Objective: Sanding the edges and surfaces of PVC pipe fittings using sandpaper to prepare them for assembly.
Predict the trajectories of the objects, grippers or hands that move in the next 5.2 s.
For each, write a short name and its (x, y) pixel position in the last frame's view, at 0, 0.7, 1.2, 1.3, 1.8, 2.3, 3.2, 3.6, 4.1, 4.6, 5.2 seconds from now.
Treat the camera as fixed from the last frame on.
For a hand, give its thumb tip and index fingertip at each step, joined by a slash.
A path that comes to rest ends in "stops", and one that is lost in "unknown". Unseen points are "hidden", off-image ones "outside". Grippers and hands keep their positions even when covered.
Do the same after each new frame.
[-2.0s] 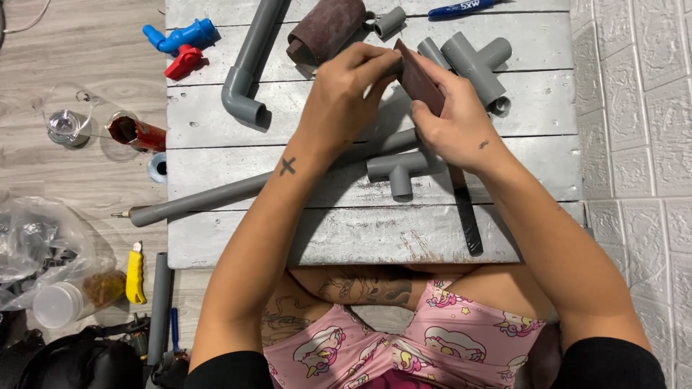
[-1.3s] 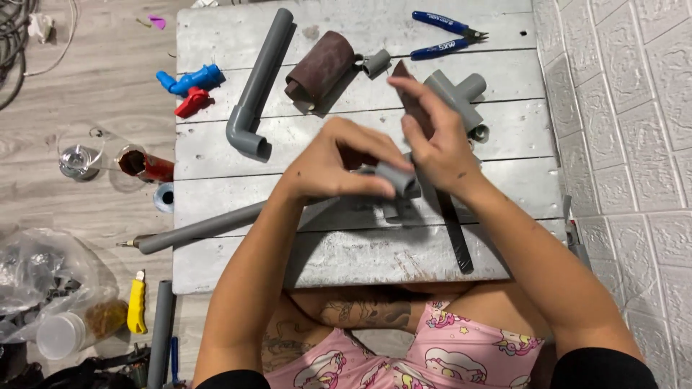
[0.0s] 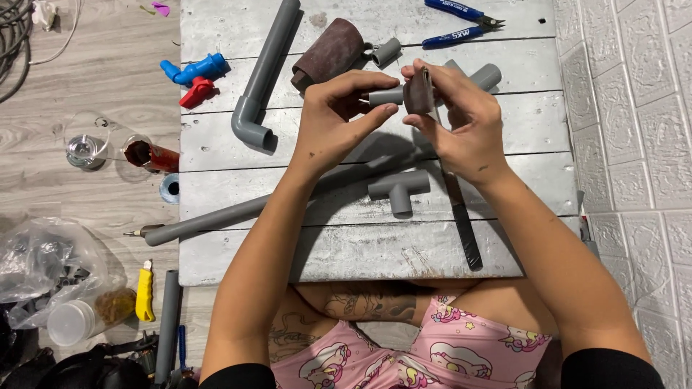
short gray PVC pipe piece: (386, 96) (393, 98) (395, 100) (392, 98) (394, 98) (392, 99) (396, 103) (395, 101) (398, 110) (394, 104) (396, 103)
folded brown sandpaper: (418, 91) (419, 106) (418, 108) (420, 110) (422, 110) (421, 107) (424, 109) (423, 112) (424, 92) (421, 115) (429, 114)
left hand: (395, 107)/(395, 84) (400, 109)/(398, 85) (400, 109)/(399, 85) (399, 108)/(398, 86) (401, 107)/(400, 89) (399, 108)/(398, 88) (401, 111)/(401, 91) (402, 110)/(401, 90) (407, 118)/(405, 100) (401, 113)/(402, 92) (404, 114)/(400, 95)
right hand: (402, 116)/(413, 65) (396, 120)/(410, 80) (400, 114)/(410, 83) (397, 119)/(411, 84) (400, 118)/(415, 84) (413, 104)/(413, 83) (403, 110)/(413, 85) (406, 108)/(414, 85) (422, 95)/(418, 71) (404, 113)/(413, 86) (405, 118)/(422, 87)

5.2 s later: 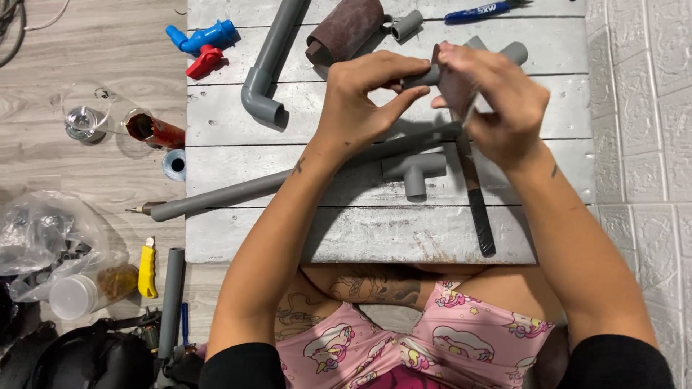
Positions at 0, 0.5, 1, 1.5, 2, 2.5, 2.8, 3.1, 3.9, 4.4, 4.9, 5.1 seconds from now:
short gray PVC pipe piece: (422, 77) (418, 76) (413, 78) (433, 113) (432, 212) (428, 95) (412, 61) (401, 48) (418, 60) (397, 44) (418, 62) (399, 48)
folded brown sandpaper: (456, 89) (450, 72) (445, 81) (504, 40) (429, 93) (460, 49) (441, 67) (423, 65) (431, 58) (430, 65) (439, 70) (430, 72)
left hand: (428, 89)/(427, 68) (426, 84)/(431, 68) (428, 83)/(429, 66) (439, 129)/(446, 108) (421, 223)/(447, 211) (431, 115)/(437, 88) (418, 69)/(420, 49) (407, 57)/(407, 30) (423, 71)/(421, 48) (410, 56)/(406, 34) (422, 67)/(419, 46) (409, 57)/(404, 39)
right hand: (429, 93)/(453, 59) (428, 90)/(444, 48) (424, 96)/(441, 56) (468, 71)/(498, 17) (416, 110)/(431, 64) (448, 90)/(478, 32) (437, 86)/(457, 48) (413, 110)/(432, 42) (453, 83)/(431, 37) (453, 86)/(428, 40) (455, 83)/(432, 36) (452, 88)/(427, 39)

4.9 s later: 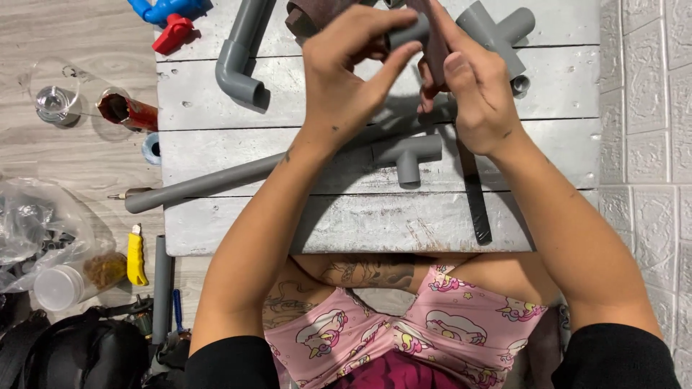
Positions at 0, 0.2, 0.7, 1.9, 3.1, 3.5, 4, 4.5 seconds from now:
short gray PVC pipe piece: (408, 32) (385, 15) (399, 25) (410, 36) (420, 53) stops
folded brown sandpaper: (431, 41) (422, 44) (429, 44) (458, 38) (470, 47) (459, 57) stops
left hand: (413, 38)/(408, 12) (397, 26)/(391, 4) (408, 38)/(402, 19) (411, 42)/(417, 16) (425, 60)/(425, 36) (423, 60)/(423, 33) (429, 64)/(427, 37) (428, 64)/(425, 40)
right hand: (449, 57)/outside (445, 63)/(418, 4) (448, 56)/(421, 1) (424, 62)/(437, 20) (421, 70)/(440, 29) (419, 72)/(438, 24) (425, 65)/(442, 21) (424, 72)/(441, 21)

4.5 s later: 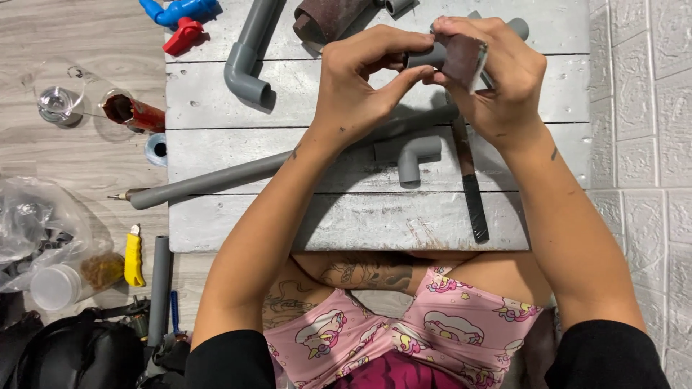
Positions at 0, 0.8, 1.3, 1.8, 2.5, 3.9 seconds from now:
short gray PVC pipe piece: (425, 56) (424, 57) (431, 130) (426, 183) (407, 39) (412, 39)
folded brown sandpaper: (463, 61) (463, 74) (464, 32) (440, 48) (460, 12) (435, 38)
left hand: (432, 67)/(430, 45) (432, 72)/(429, 50) (429, 142)/(441, 119) (413, 195)/(439, 173) (415, 55)/(410, 14) (419, 54)/(412, 29)
right hand: (429, 74)/(445, 28) (424, 78)/(445, 34) (425, 69)/outside (413, 88)/(446, 9) (447, 41)/outside (428, 67)/(444, 14)

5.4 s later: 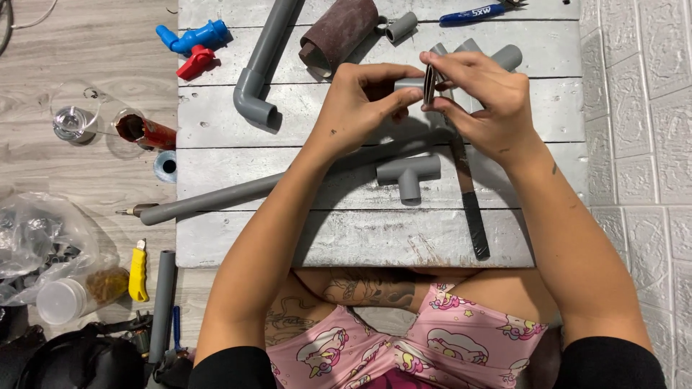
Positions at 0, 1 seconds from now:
left hand: (422, 93)/(424, 79) (398, 60)/(412, 89)
right hand: (426, 97)/(432, 56) (421, 94)/(416, 83)

